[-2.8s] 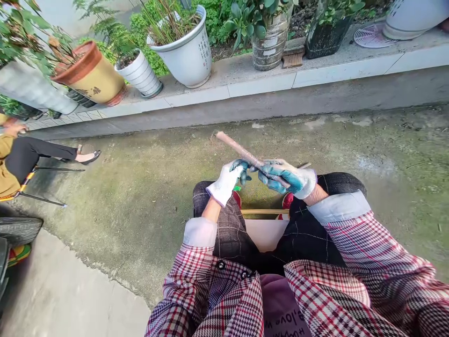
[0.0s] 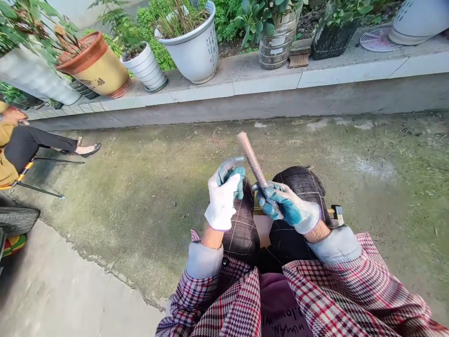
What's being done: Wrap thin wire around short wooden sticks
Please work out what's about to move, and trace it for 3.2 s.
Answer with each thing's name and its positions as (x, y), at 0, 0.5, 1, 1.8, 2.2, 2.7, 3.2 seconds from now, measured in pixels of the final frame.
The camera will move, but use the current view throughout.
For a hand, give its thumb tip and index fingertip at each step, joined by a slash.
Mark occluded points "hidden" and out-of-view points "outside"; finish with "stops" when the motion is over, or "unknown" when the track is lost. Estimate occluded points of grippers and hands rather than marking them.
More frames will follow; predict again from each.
short wooden stick: (255, 168) (257, 181) (249, 176) (255, 171) (257, 171) (263, 177) (264, 177)
thin wire: hidden hidden (239, 183) (247, 178) (251, 186) (257, 176) (258, 177)
left hand: (243, 172)/(242, 162) (238, 178)/(242, 176) (237, 178)/(241, 177) (241, 181)/(244, 180) (243, 183)/(248, 179) (260, 179)/(258, 172) (257, 175)/(255, 176)
right hand: (265, 190)/(257, 192) (266, 194)/(266, 181) (251, 200)/(245, 184) (255, 178)/(253, 173) (250, 182)/(246, 181) (260, 174)/(260, 176) (271, 169)/(265, 171)

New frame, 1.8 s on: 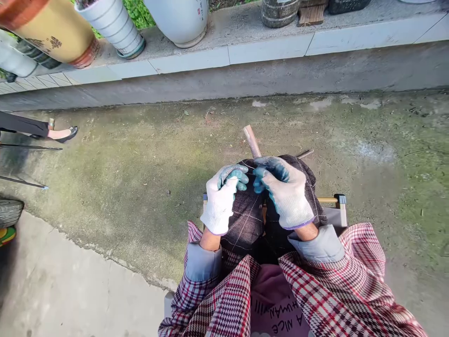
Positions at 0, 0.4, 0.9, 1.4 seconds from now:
short wooden stick: (258, 161) (260, 160) (268, 169) (269, 169)
thin wire: (249, 169) (253, 178) (261, 167) (261, 169)
left hand: (242, 174)/(246, 172) (244, 176)/(250, 171) (265, 170)/(262, 162) (261, 166)/(258, 167)
right hand: (259, 170)/(256, 164) (251, 174)/(247, 173) (265, 165)/(264, 167) (278, 159)/(270, 161)

